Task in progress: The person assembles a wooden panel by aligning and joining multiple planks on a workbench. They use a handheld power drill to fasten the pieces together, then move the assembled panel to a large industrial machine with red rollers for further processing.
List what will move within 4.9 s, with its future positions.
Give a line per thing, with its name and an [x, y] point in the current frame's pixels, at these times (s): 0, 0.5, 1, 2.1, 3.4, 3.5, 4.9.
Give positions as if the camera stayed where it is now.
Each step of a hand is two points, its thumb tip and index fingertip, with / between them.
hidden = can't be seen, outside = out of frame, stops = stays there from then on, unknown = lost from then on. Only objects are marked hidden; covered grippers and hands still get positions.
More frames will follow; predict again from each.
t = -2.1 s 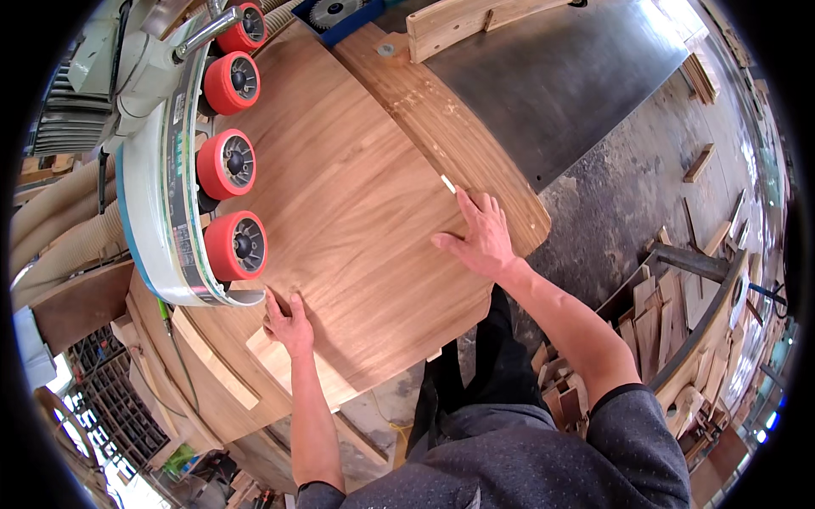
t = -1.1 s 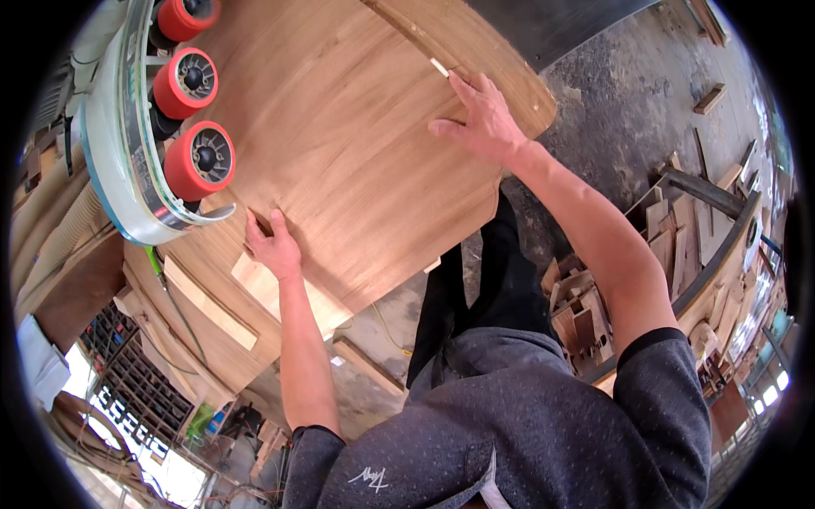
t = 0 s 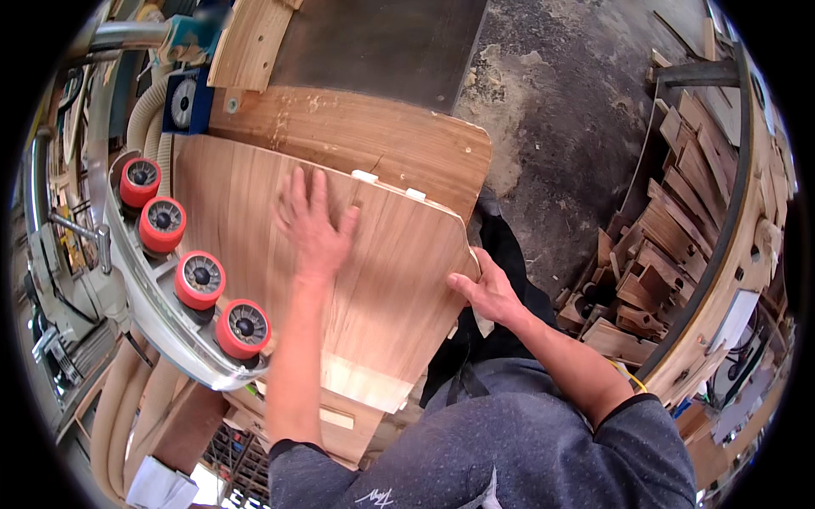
large reddish-brown wooden panel: [329, 261] [329, 255] [325, 251] [323, 245] [337, 244] [336, 245] [324, 242]
left hand: [354, 209]/[320, 172] [342, 192]/[303, 174] [344, 191]/[304, 175] [437, 246]/[408, 200] [438, 245]/[401, 199] [438, 244]/[402, 198] [438, 313]/[414, 287]
right hand: [452, 278]/[461, 257] [449, 283]/[454, 265] [451, 286]/[455, 268] [452, 301]/[466, 292] [451, 303]/[467, 297] [451, 302]/[468, 297] [469, 255]/[480, 246]

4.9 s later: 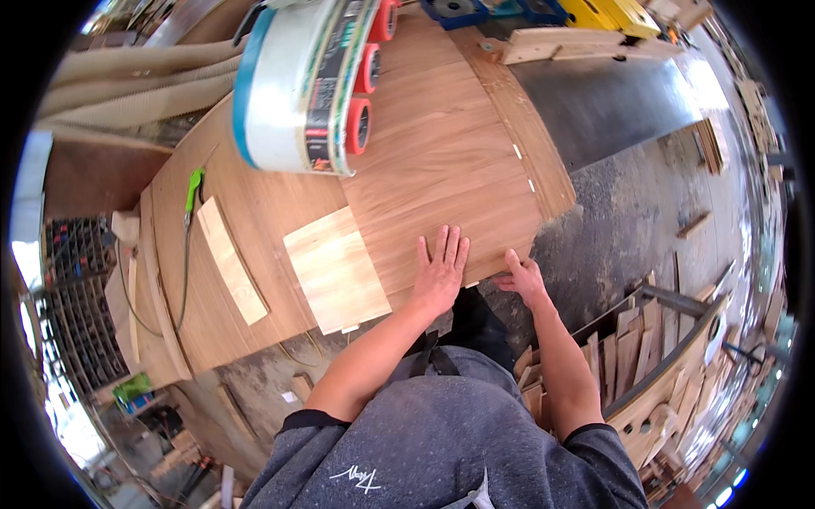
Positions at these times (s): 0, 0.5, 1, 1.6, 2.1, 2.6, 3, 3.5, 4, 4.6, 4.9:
large reddish-brown wooden panel: [430, 159] [433, 169] [427, 158] [432, 168] [429, 168] [426, 161] [425, 160] [433, 177] [429, 175] [432, 185] [429, 179]
left hand: [451, 274]/[463, 238] [450, 275]/[460, 236] [442, 275]/[454, 237] [453, 265]/[458, 234] [452, 284]/[448, 253] [440, 287]/[439, 260] [438, 290]/[436, 262] [404, 305]/[388, 296] [413, 302]/[399, 289] [430, 304]/[423, 290] [434, 303]/[426, 291]
right hand: [508, 251]/[505, 258] [516, 248]/[521, 252] [525, 186]/[538, 151] [489, 233]/[498, 194] [489, 232]/[497, 193] [483, 235]/[493, 194] [484, 232]/[493, 192] [491, 227]/[499, 187] [500, 219]/[506, 181] [523, 207]/[524, 172] [527, 209]/[526, 172]

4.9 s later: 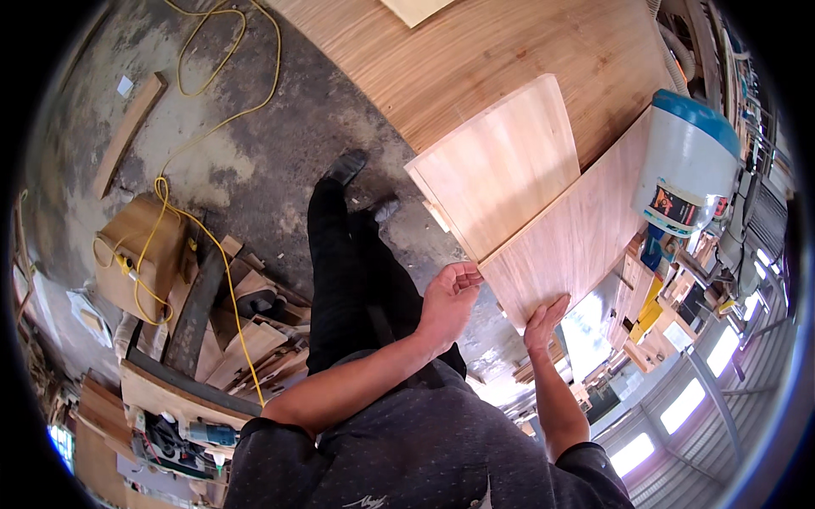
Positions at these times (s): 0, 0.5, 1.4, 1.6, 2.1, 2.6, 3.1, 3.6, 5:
large reddish-brown wooden panel: [576, 232] [575, 246] [577, 214] [572, 202] [559, 183] [549, 183] [567, 193] [562, 208] [577, 203]
left hand: [477, 289]/[476, 267] [471, 265]/[468, 247] [480, 218]/[480, 214] [470, 202]/[470, 202] [438, 182]/[439, 184] [426, 179]/[427, 182] [444, 208]/[435, 210] [455, 219]/[436, 215] [675, 128]/[688, 74]
right hand: [540, 305]/[565, 294] [524, 311]/[535, 315] [557, 326]/[547, 318] [553, 320]/[541, 313] [532, 303]/[523, 301] [523, 301]/[514, 301] [521, 300]/[512, 297] [523, 298]/[512, 289] [513, 300]/[497, 298]

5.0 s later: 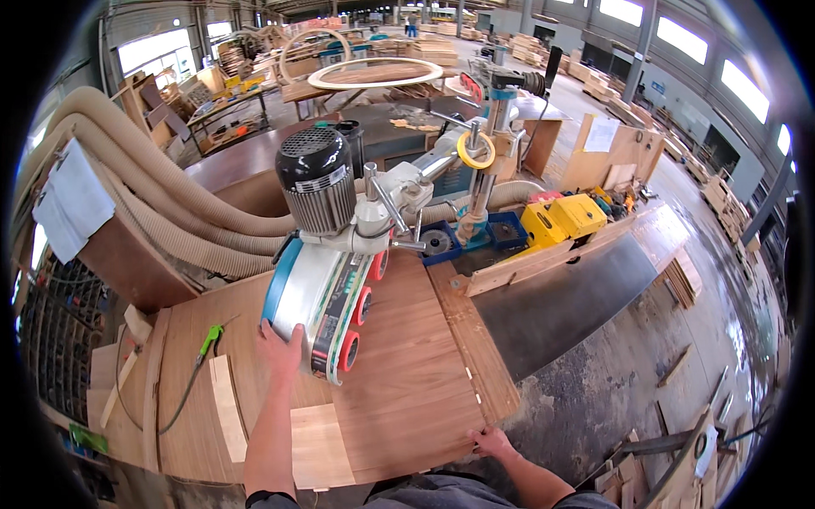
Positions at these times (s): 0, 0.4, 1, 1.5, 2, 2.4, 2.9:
power feeder with red rollers: [321, 295] [322, 295] [328, 292] [333, 283] [337, 283] [331, 279] [335, 271]
crank with black handle: [548, 74] [548, 74] [548, 74] [547, 65] [550, 68] [434, 50] [553, 66]
left hand: [298, 330]/[260, 320] [298, 329]/[260, 321] [343, 318]/[295, 309] [342, 318]/[294, 311] [334, 327]/[293, 312] [331, 330]/[294, 314] [329, 331]/[292, 313]
right hand: [469, 432]/[473, 438] [471, 436]/[481, 443] [550, 275]/[555, 286] [540, 52]/[548, 36] [541, 43]/[540, 43] [432, 24]/[437, 25] [542, 46]/[545, 47]

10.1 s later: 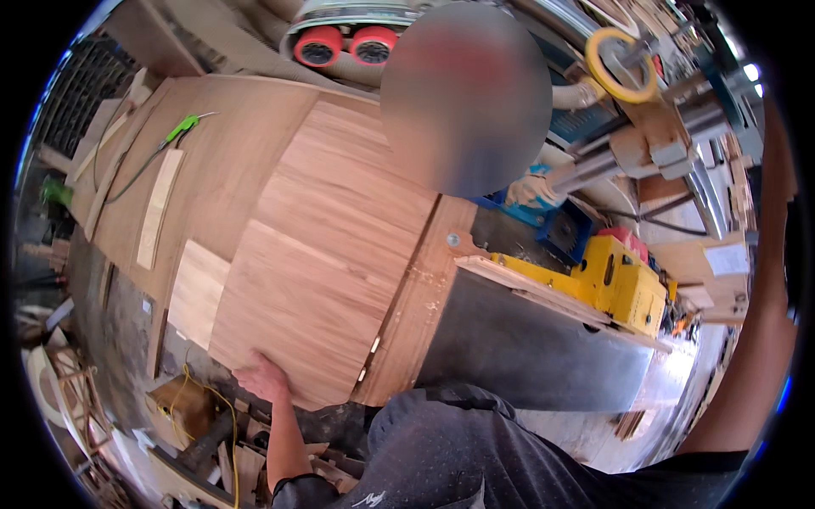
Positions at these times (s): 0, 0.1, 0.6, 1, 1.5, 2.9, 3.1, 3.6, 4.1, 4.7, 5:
large reddish-brown wooden panel: [325, 248] [322, 257] [307, 279] [299, 283] [304, 281] hidden hidden hidden hidden hidden hidden
left hand: [252, 350]/[234, 372] [255, 350]/[235, 372] [261, 349]/[236, 371] [269, 349]/[240, 368] [271, 356]/[247, 362] [408, 477]/[420, 471] [426, 475]/[437, 467] outside/[428, 506] [467, 499]/[473, 491] outside outside

